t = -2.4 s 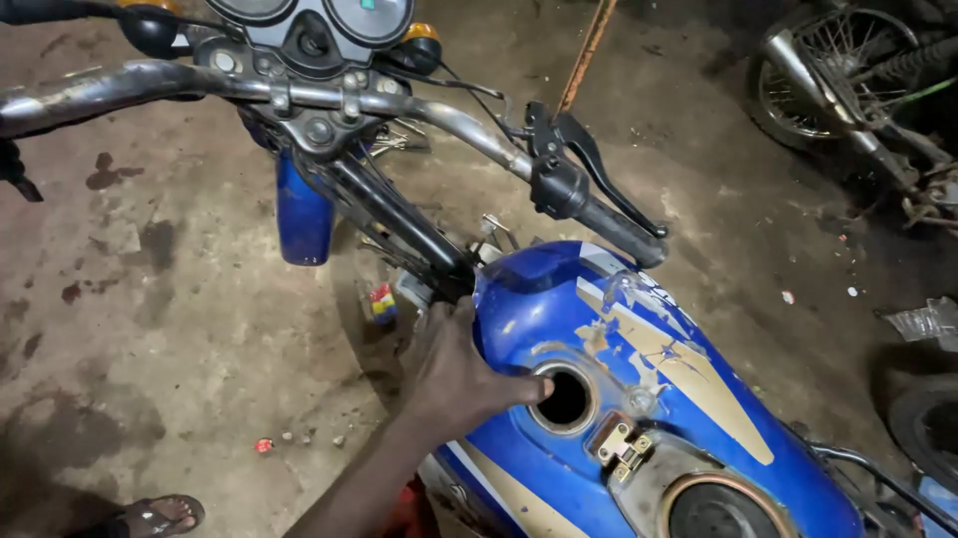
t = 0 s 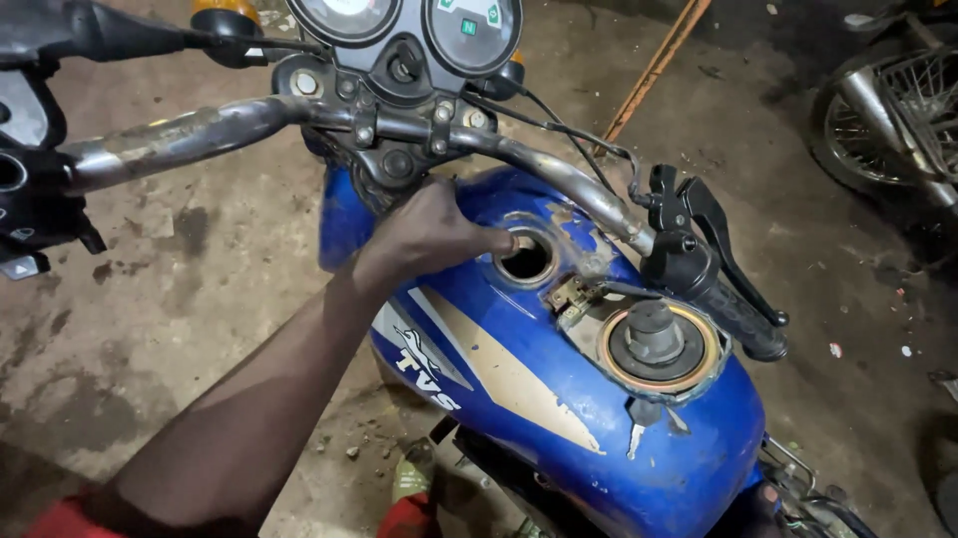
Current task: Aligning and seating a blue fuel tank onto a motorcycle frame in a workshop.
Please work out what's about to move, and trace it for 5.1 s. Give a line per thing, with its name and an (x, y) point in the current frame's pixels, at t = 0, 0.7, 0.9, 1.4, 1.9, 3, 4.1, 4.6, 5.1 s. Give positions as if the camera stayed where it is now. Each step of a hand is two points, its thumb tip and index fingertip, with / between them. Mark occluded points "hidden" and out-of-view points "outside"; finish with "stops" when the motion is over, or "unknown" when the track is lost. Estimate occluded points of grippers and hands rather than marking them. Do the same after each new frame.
blue fuel tank: (566, 356) (567, 342) (563, 332) (561, 332) (543, 336) (512, 354) (526, 338) (519, 336) (523, 350)
left hand: (538, 247)/(471, 222) (527, 226)/(480, 218) (524, 219)/(485, 209) (507, 229)/(473, 187) (510, 237)/(481, 197) (499, 257)/(476, 220) (493, 240)/(471, 207) (498, 256)/(479, 216) (453, 315)/(452, 319)

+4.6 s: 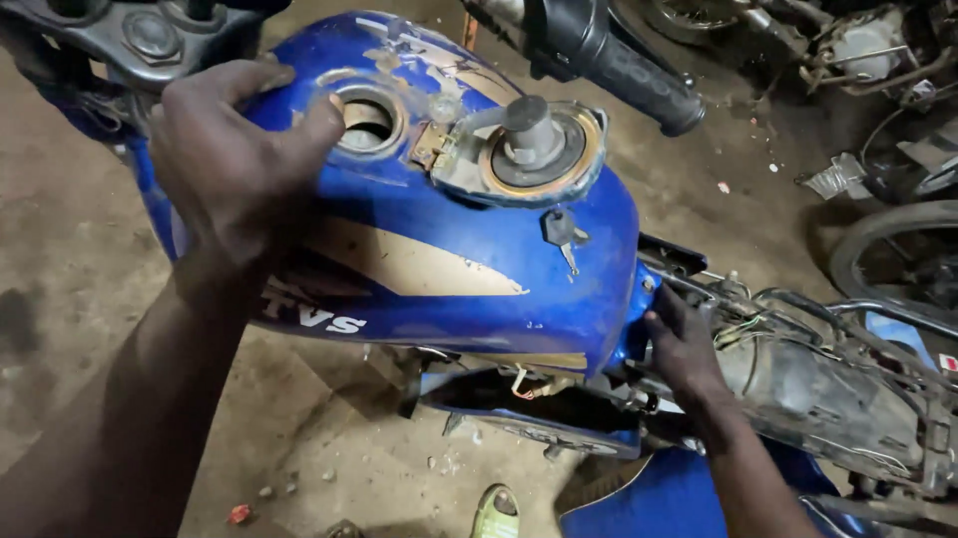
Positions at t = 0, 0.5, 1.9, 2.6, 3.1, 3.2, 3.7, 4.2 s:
blue fuel tank: (407, 209) (415, 217) (432, 220) (420, 219) (420, 216) (426, 215) (428, 222) (430, 222)
left hand: (331, 106)/(291, 72) (298, 196)/(306, 212) (650, 362)/(654, 355) (654, 361)/(656, 355) stops
right hand: (650, 317)/(649, 284) (661, 275)/(661, 285) (681, 290)/(679, 289) (656, 290)/(660, 282) (658, 290)/(652, 281) (659, 293)/(655, 278) (653, 291)/(654, 279) (657, 292)/(658, 290)

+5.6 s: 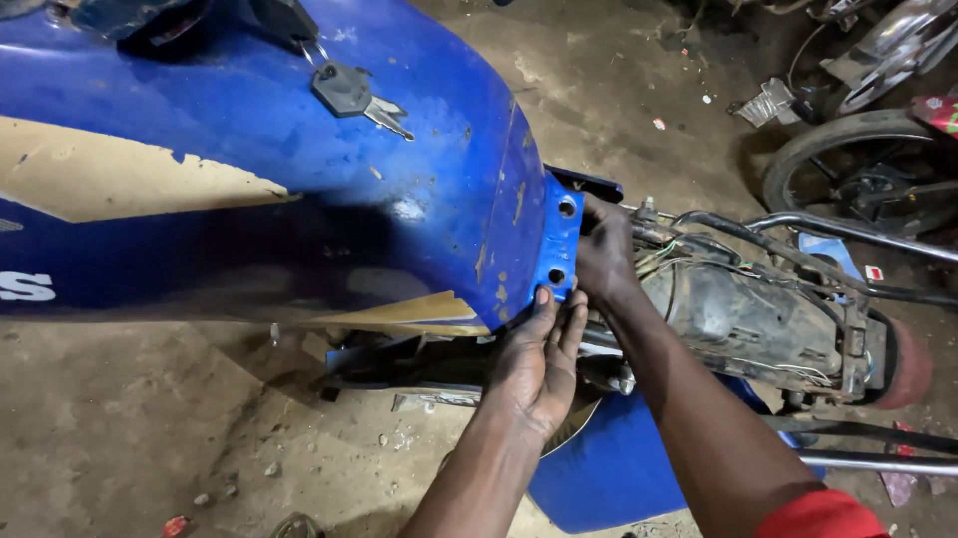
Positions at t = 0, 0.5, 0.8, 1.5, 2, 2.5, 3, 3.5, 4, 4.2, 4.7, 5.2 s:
blue fuel tank: (202, 138) (193, 137) (199, 136) (199, 138) (203, 140) (206, 138) (231, 141) (233, 143) (225, 138) stops

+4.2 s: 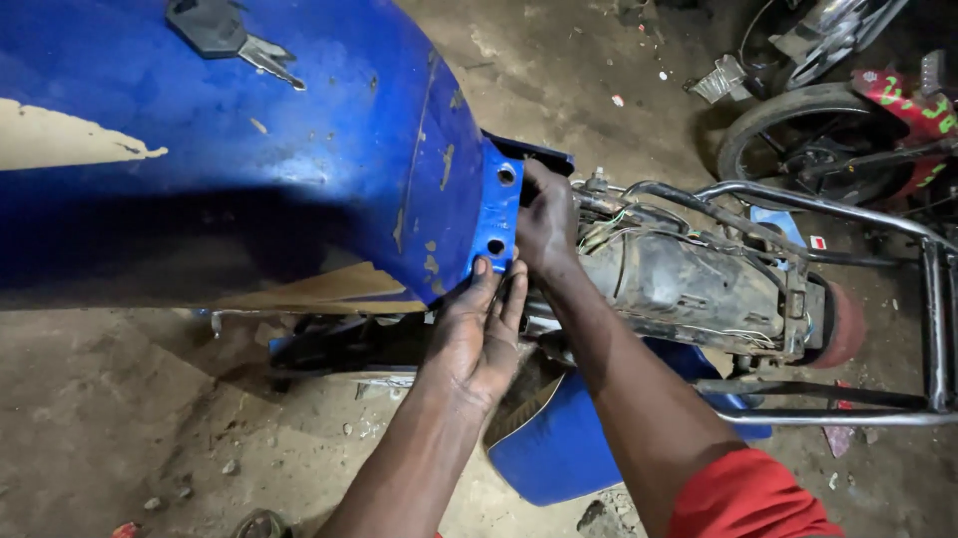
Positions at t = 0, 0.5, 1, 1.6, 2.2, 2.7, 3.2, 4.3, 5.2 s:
blue fuel tank: (105, 97) (108, 100) (102, 103) (90, 98) (95, 94) (83, 94) (85, 95) (107, 111) (93, 105)

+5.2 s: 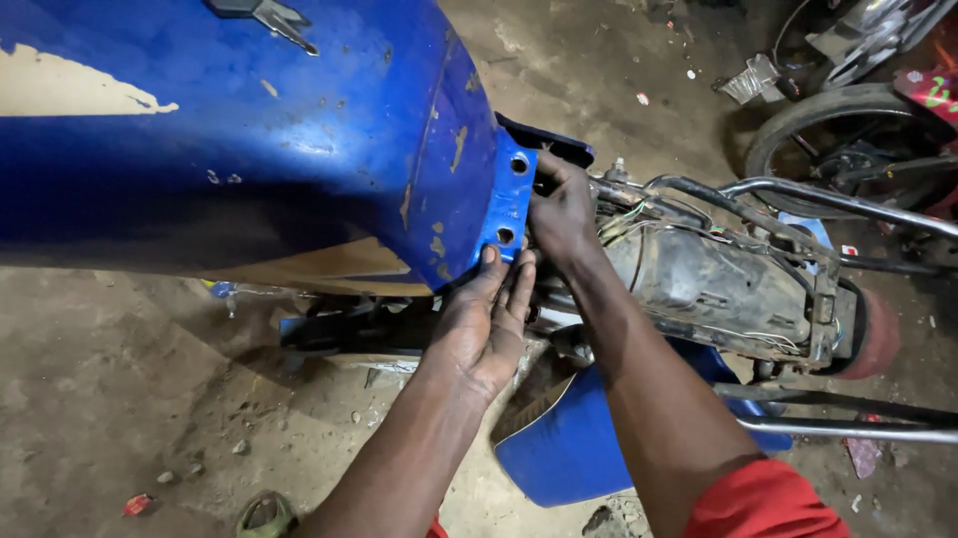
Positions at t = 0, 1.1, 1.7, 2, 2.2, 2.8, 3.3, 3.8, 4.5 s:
blue fuel tank: (112, 72) (101, 62) (86, 51) stops
right hand: (493, 173)/(501, 162) (492, 178)/(498, 164) (544, 203)/(547, 197) (476, 239)/(491, 225) (481, 244)/(494, 234) (496, 236)/(502, 246) (466, 246)/(484, 245) (483, 242)/(498, 252) (478, 229)/(488, 230)

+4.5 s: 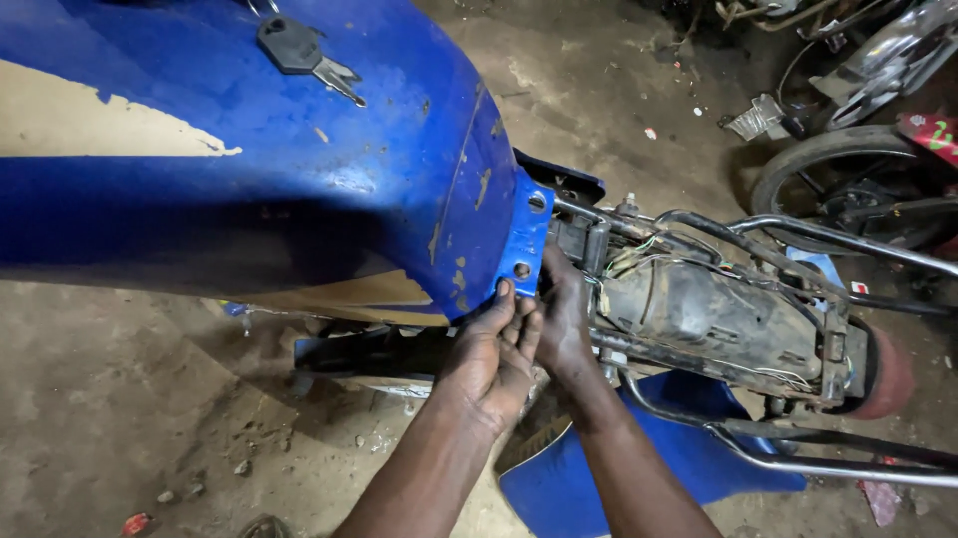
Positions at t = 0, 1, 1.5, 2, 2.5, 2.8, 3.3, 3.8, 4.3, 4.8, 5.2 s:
right hand: (498, 263)/(508, 264) (501, 276)/(511, 266) (501, 280)/(507, 267) (500, 281)/(508, 268) (514, 291)/(511, 264) (507, 283)/(507, 258) (507, 278)/(506, 255) (500, 276)/(500, 259) (512, 274)/(510, 265) stops

